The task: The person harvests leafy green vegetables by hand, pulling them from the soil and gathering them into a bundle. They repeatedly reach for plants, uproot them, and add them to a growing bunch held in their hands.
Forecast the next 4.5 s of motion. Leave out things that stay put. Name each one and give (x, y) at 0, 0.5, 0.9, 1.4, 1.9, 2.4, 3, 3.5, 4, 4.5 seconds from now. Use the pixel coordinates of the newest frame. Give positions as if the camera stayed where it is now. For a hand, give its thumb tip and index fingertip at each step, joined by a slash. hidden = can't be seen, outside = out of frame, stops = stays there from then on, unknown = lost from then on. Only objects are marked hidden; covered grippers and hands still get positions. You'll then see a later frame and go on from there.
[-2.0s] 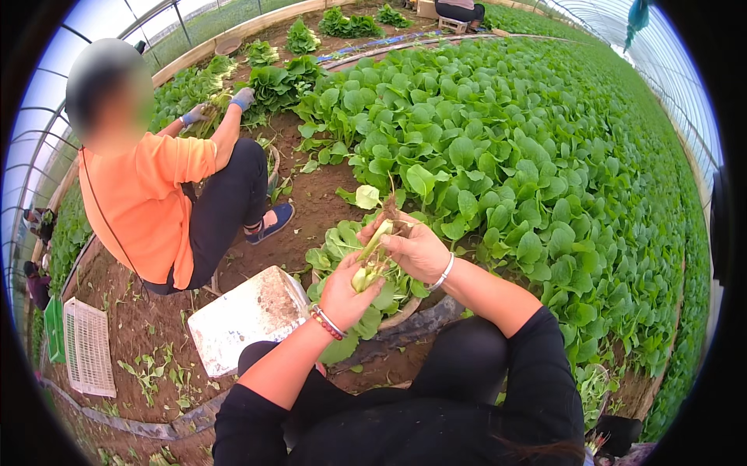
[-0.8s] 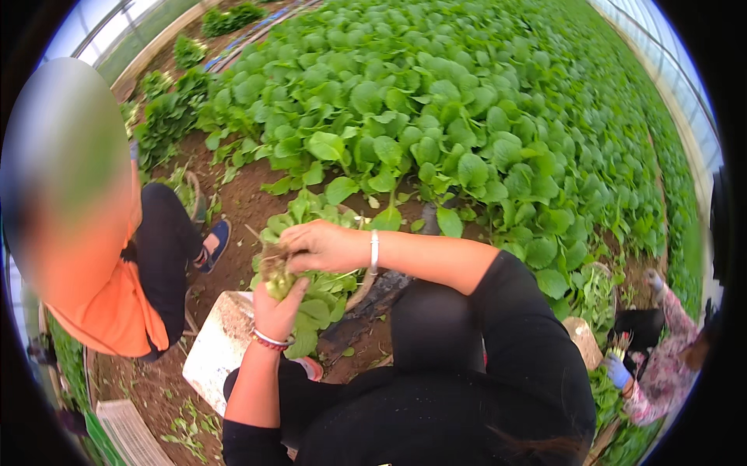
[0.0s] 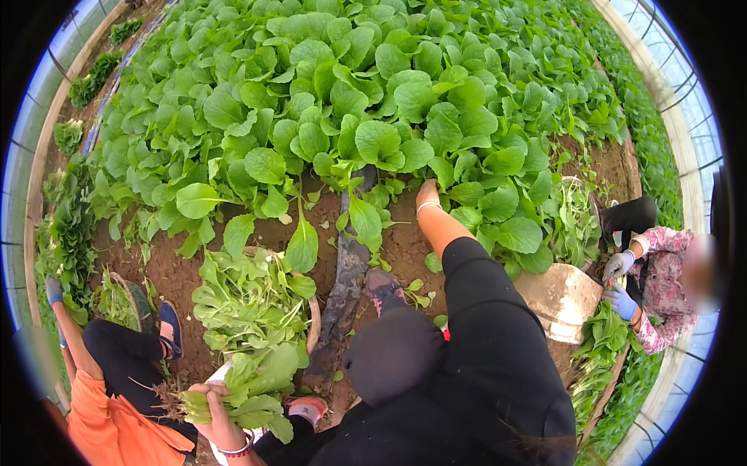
bunch of leafy greens: (239, 396) (241, 391) (252, 413) (244, 414) (223, 408) (254, 425) (234, 421) (221, 418) (232, 408) (235, 398)
leafy green plant: hidden (458, 209) (356, 230) (175, 368) (205, 367) (190, 390) hidden hidden hidden hidden
left hand: (212, 393)/(208, 388) (219, 389)/(213, 383) (235, 401)/(230, 394) (240, 403)/(194, 376) (246, 397)/(227, 387) (253, 417)/(243, 404) (201, 409)/(196, 385) (204, 418)/(193, 413) (199, 406)/(188, 394) (202, 393)/(195, 383)
right hand: (424, 202)/(425, 190) (429, 215)/(434, 211) (362, 241)/(354, 229) (188, 387)/(173, 374) (167, 305)/(164, 306) (198, 396)/(174, 380) (211, 409)/(192, 400) (255, 289)/(235, 284) (478, 197)/(475, 194) (453, 244)/(460, 231)

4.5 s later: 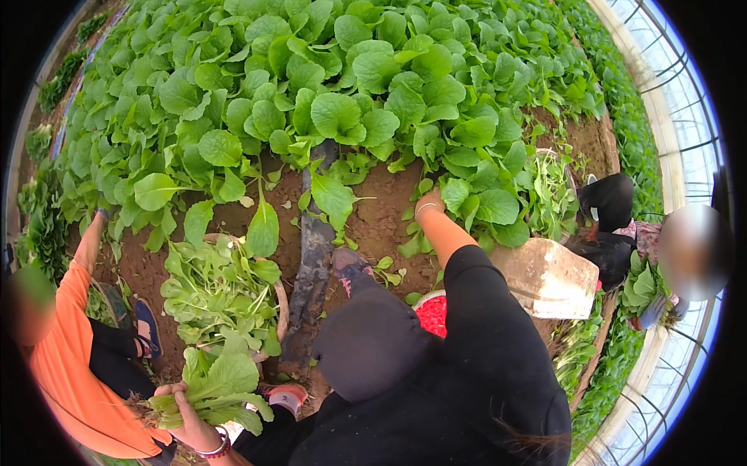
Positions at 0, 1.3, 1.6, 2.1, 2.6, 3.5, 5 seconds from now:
bunch of leafy greens: (208, 396) (233, 414) (241, 422) (199, 410) (199, 412) (208, 410) (200, 395)
leafy green plant: (453, 198) (310, 203) (151, 276) (168, 369) (146, 357) (159, 384) hidden
left hand: (176, 394)/(168, 384) (211, 402)/(201, 394) (228, 404)/(203, 385) (223, 398)/(197, 384) (205, 402)/(176, 391) (181, 397)/(155, 382) (168, 397)/(149, 383)
right hand: (422, 218)/(429, 205) (301, 210)/(297, 194) (149, 294)/(136, 270) (109, 323)/(108, 309) (217, 299)/(186, 255) (152, 387)/(135, 384) (431, 189)/(436, 184)

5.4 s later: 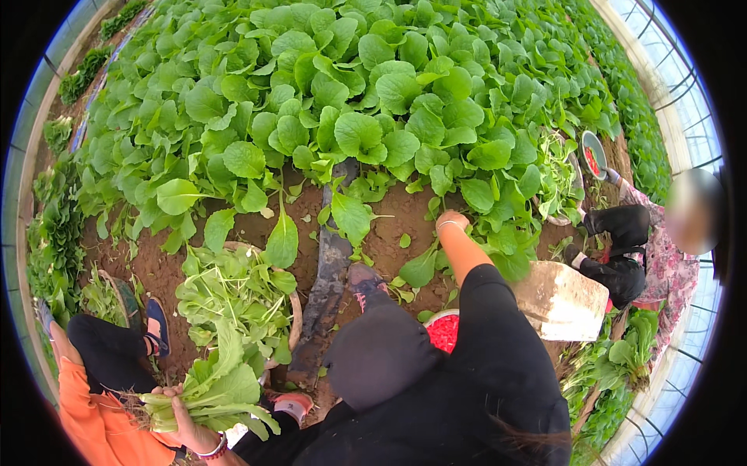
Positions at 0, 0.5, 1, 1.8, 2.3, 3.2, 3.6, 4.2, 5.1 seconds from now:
bunch of leafy greens: (210, 396) (223, 412) (226, 413) (228, 417) (202, 419) (191, 393) (198, 391) (196, 393) (211, 405)
leafy green plant: (479, 221) (334, 211) (141, 374) (168, 361) (155, 376) hidden hidden hidden hidden
leafy green plant: hidden hidden hidden hidden hidden hidden hidden (494, 225) (395, 226)
left hand: (177, 399)/(158, 386) (197, 404)/(177, 393) (209, 400)/(178, 381) (214, 405)/(195, 386) (183, 403)/(165, 392) (157, 393)/(137, 374) (161, 386)/(143, 370) (162, 386)/(146, 370) (181, 403)/(155, 385)
right hand: (443, 222)/(451, 217) (337, 208)/(331, 194) (145, 384)/(133, 368) (198, 321)/(177, 278) (150, 373)/(132, 363) (278, 235)/(270, 229) (484, 210)/(481, 207) (468, 249)/(469, 245) (402, 245)/(404, 241)

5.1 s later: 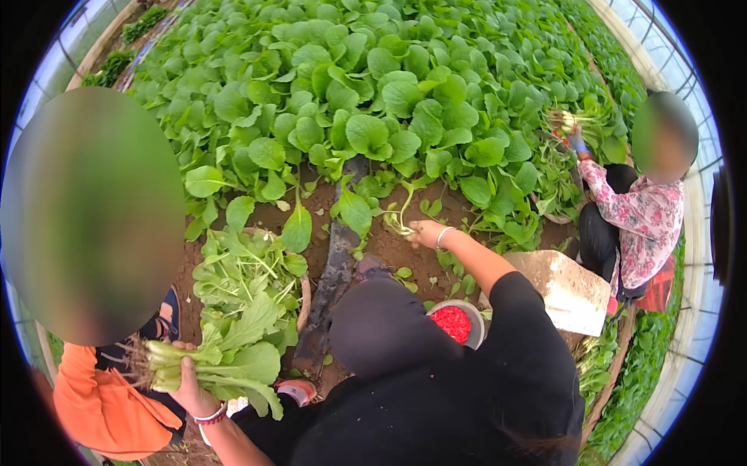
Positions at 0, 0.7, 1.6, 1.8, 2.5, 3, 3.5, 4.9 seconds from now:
bunch of leafy greens: (216, 363) (236, 370) (227, 383) (232, 387) (210, 359) (195, 361) (199, 361) (256, 370)
leafy green plant: (403, 221) (171, 299) (165, 310) (170, 320) hidden hidden hidden hidden
leafy green plant: hidden hidden hidden hidden hidden hidden (511, 238) (299, 206)
left hand: (187, 358)/(165, 340) (229, 353)/(188, 321) (221, 367)/(204, 344) (223, 372)/(205, 345) (177, 340)/(165, 325) (159, 360)/(144, 342) (164, 355)/(155, 342) (247, 363)/(224, 335)
right hand: (409, 239)/(411, 237) (163, 316)/(153, 302) (221, 282)/(192, 244) (175, 333)/(164, 317) (191, 344)/(164, 334) (362, 229)/(358, 223) (481, 251)/(488, 241) (306, 193)/(301, 167)

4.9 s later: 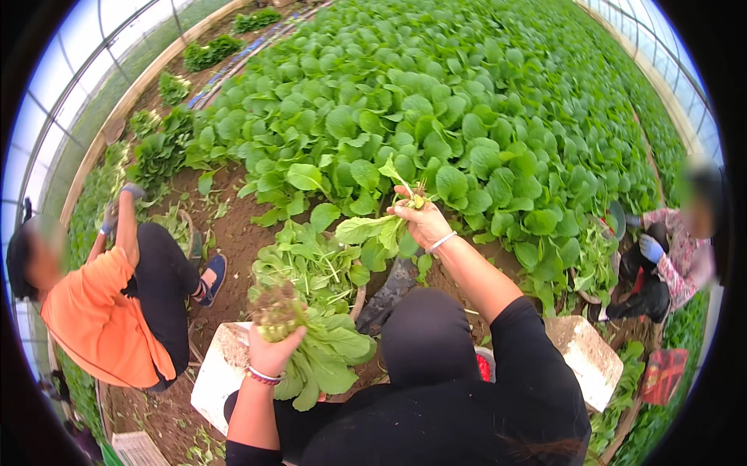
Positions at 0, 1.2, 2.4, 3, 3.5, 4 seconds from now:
bunch of leafy greens: (306, 341) (286, 342) (247, 324) (251, 318) (250, 319) (262, 322)
leafy green plant: (389, 221) (269, 258) hidden hidden hidden hidden
leafy green plant: hidden hidden hidden hidden (528, 298) (503, 274)
left hand: (301, 332)/(289, 302) (289, 326)/(271, 297) (233, 304)/(220, 287) (220, 306)/(200, 285) (224, 303)/(211, 287) (234, 314)/(211, 291)
right hand: (399, 212)/(399, 192) (290, 256)/(281, 235) (235, 317)/(212, 296) (476, 284)/(480, 282) (500, 304)/(505, 303) (474, 277)/(474, 274)

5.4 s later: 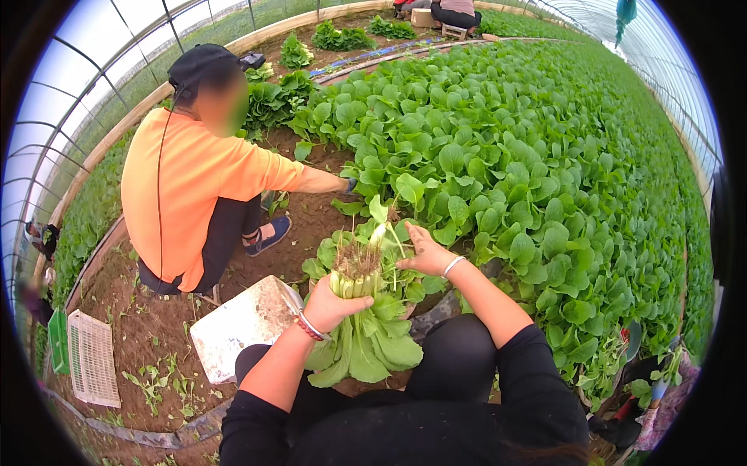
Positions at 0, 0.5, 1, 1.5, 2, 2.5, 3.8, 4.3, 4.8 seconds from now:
bunch of leafy greens: (360, 320) (348, 292) (357, 275) (346, 283) (329, 292) (348, 288) (356, 311) (362, 298) (343, 287)
leafy green plant: (378, 235) (391, 225) hidden hidden hidden hidden hidden hidden hidden
leafy green plant: hidden hidden hidden hidden (536, 354) (532, 353) (383, 224) hidden hidden
left hand: (372, 300)/(370, 273) (359, 280)/(349, 262) (346, 256)/(328, 229) (331, 261)/(318, 231) (313, 275)/(300, 248) (333, 275)/(319, 251) (359, 298)/(354, 274) (343, 287)/(341, 253) (325, 255)/(318, 233)
right hand: (396, 249)/(402, 217) (385, 222)/(377, 209) (342, 235)/(330, 220) (414, 241)/(410, 224) (526, 345)/(532, 342) (516, 346)/(519, 344) (411, 205)/(414, 190) (390, 235)/(384, 223) (338, 256)/(349, 234)

